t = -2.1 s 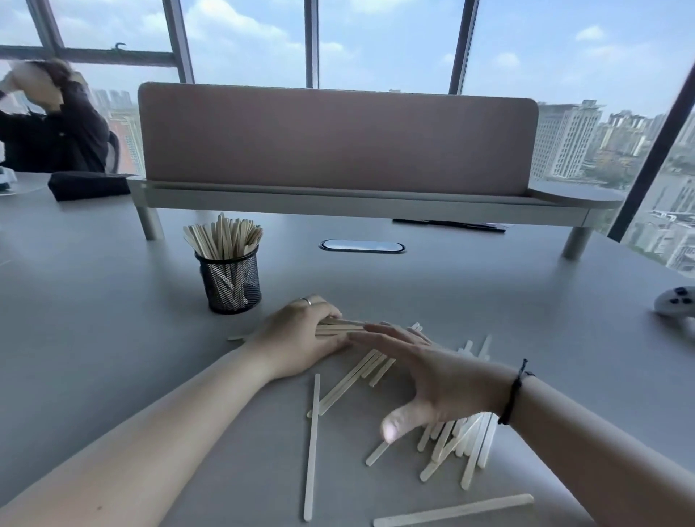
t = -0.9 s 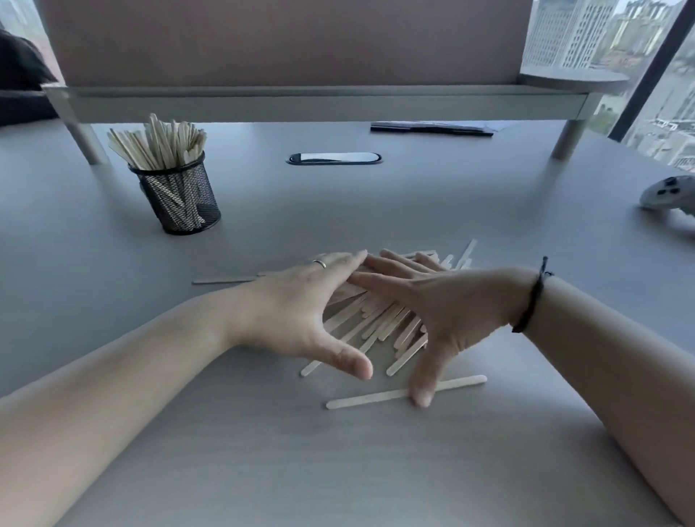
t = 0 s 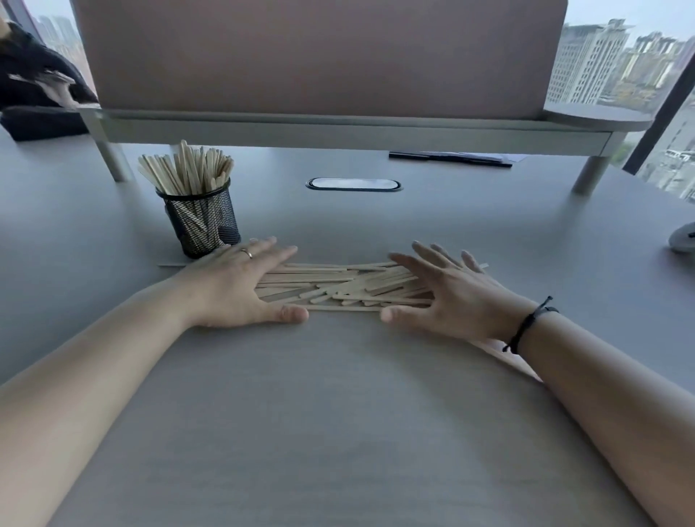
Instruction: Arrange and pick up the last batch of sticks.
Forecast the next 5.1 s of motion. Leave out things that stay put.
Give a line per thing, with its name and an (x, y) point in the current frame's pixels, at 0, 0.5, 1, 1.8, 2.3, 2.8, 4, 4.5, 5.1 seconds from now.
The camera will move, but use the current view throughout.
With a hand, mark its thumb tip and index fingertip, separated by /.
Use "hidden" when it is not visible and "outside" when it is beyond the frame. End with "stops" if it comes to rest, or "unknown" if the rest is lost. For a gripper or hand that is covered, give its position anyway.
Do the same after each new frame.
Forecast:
bundle of wooden sticks: (299, 286) (317, 281) (320, 279) (305, 272) (300, 270) (279, 253) (272, 222) (269, 220) (260, 146)
bundle of wooden sticks: (391, 286) (386, 285) (381, 280) (391, 266) (394, 268) (398, 263) (406, 272) (395, 268) (376, 228)
left hand: (305, 314)/(297, 245) (351, 304)/(335, 242) (353, 306)/(341, 249) (350, 281)/(345, 262) (338, 262)/(325, 263) (320, 252)/(292, 249) (275, 183)/(286, 196) (274, 201)/(294, 193) (288, 118)/(261, 173)
right hand: (384, 312)/(387, 251) (351, 277)/(361, 253) (349, 235)/(357, 241) (352, 291)/(354, 261) (352, 281)/(361, 257) (356, 276)/(382, 253) (353, 273)/(409, 269) (339, 286)/(386, 273) (334, 243)/(389, 239)

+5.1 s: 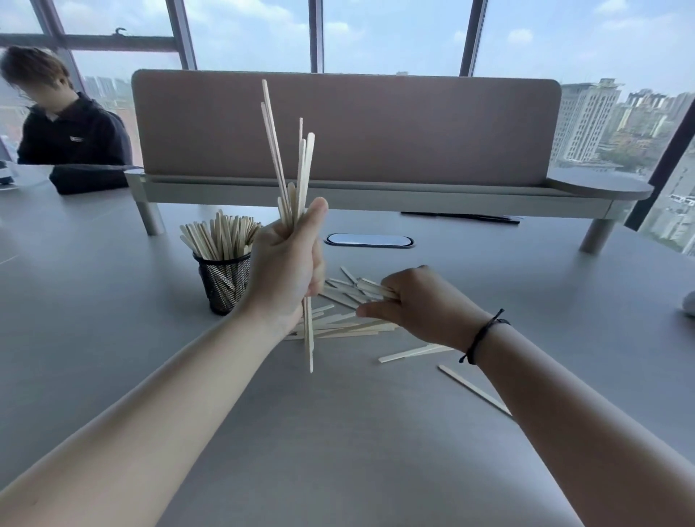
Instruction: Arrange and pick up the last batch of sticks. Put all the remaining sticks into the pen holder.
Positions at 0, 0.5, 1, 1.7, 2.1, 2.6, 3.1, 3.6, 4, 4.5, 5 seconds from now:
bundle of wooden sticks: (298, 230) (281, 222) (307, 273) (312, 320) (316, 326) (194, 227) (205, 233) (218, 247) hidden hidden hidden
bundle of wooden sticks: (396, 297) (386, 267) (361, 283) (364, 322) (361, 328) (254, 234) (233, 233) (237, 245) hidden hidden hidden
small bundle of wooden sticks: (326, 324) (326, 324) (326, 324) (326, 324) (326, 324) (326, 324) (326, 324) (326, 324) (326, 324) (340, 325) (389, 333)
thin bundle of wooden sticks: (418, 352) (418, 352) (418, 352) (418, 352) (418, 352) (418, 352) (418, 352) (418, 352) (418, 352) (421, 352) (436, 346)
left hand: (322, 204)/(298, 254) (302, 200)/(288, 258) (325, 245)/(333, 294) (341, 244)/(324, 291) (341, 243)/(315, 291) (178, 127)/(148, 168) (211, 153)/(196, 190) (216, 167)/(232, 213) (337, 269)/(325, 213) (361, 359)/(340, 282) (401, 371)/(392, 291)
right hand: (356, 309)/(409, 307) (359, 274)/(401, 291) (329, 257)/(350, 307) (341, 251)/(373, 292) (341, 246)/(383, 288) (259, 159)/(282, 189) (231, 180)/(234, 202) (234, 189)/(229, 216) (319, 298)/(309, 303) (414, 330)/(410, 314) (394, 403)/(384, 307)

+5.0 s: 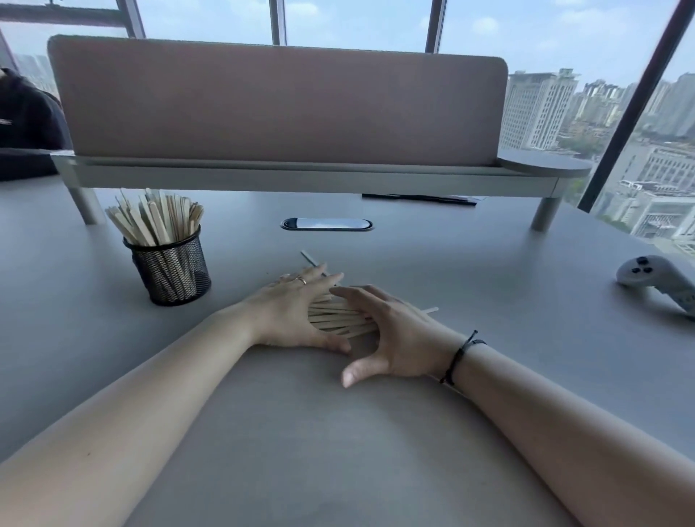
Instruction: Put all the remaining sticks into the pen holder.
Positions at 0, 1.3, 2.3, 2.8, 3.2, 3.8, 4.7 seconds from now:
small bundle of wooden sticks: (335, 313) (320, 321) (299, 319) (295, 301) (260, 237) (244, 287) (239, 266)
thin bundle of wooden sticks: (380, 323) (365, 338) (353, 312) (345, 326) (310, 318) (294, 317) (307, 324)
left hand: (349, 351)/(344, 272) (330, 339)/(330, 293) (331, 312)/(339, 311) (306, 299)/(322, 291) (278, 218)/(262, 235) (260, 273)/(239, 293) (241, 209)/(229, 245)
right hand: (337, 382)/(332, 287) (342, 298)/(348, 288) (378, 250)/(374, 280) (362, 251)/(342, 285) (309, 334)/(316, 302) (307, 322)/(303, 311) (315, 325)/(325, 322)

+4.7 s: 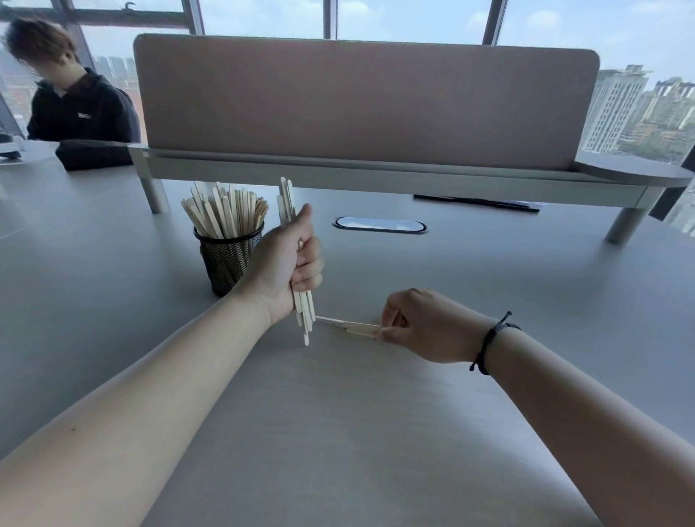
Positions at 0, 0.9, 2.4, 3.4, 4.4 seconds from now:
small bundle of wooden sticks: (296, 263) (317, 277) (308, 272) (326, 286) (213, 204)
thin bundle of wooden sticks: (364, 328) (395, 335) (392, 258) (402, 296) (232, 202)
left hand: (309, 207)/(295, 243) (338, 223)/(327, 255) (308, 206)/(307, 255) (357, 229)/(330, 271) (208, 134)/(217, 160)
right hand: (374, 330)/(383, 327) (382, 331)/(400, 333) (370, 264)/(412, 291) (379, 217)/(417, 268) (238, 129)/(225, 154)

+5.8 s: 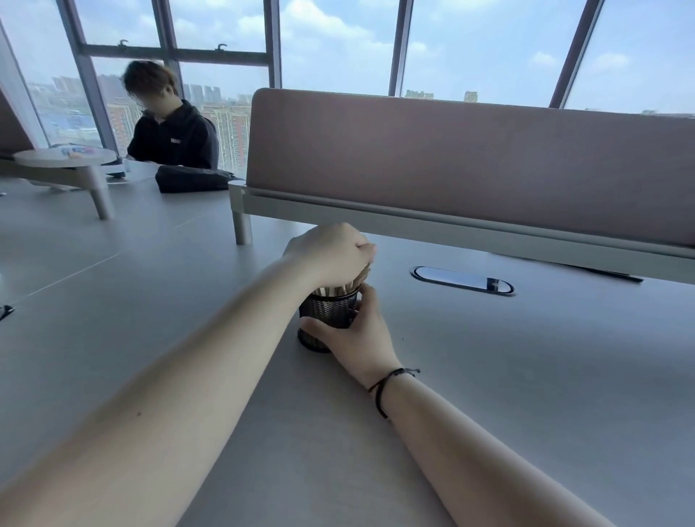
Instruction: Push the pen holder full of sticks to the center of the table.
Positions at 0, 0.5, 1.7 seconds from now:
black mesh pen holder: (328, 318) (331, 329) (374, 302)
left hand: (368, 242)/(363, 266) (279, 260)/(320, 269) (359, 309)/(360, 292)
right hand: (303, 322)/(341, 288) (331, 343)/(340, 306) (358, 316)/(380, 294)

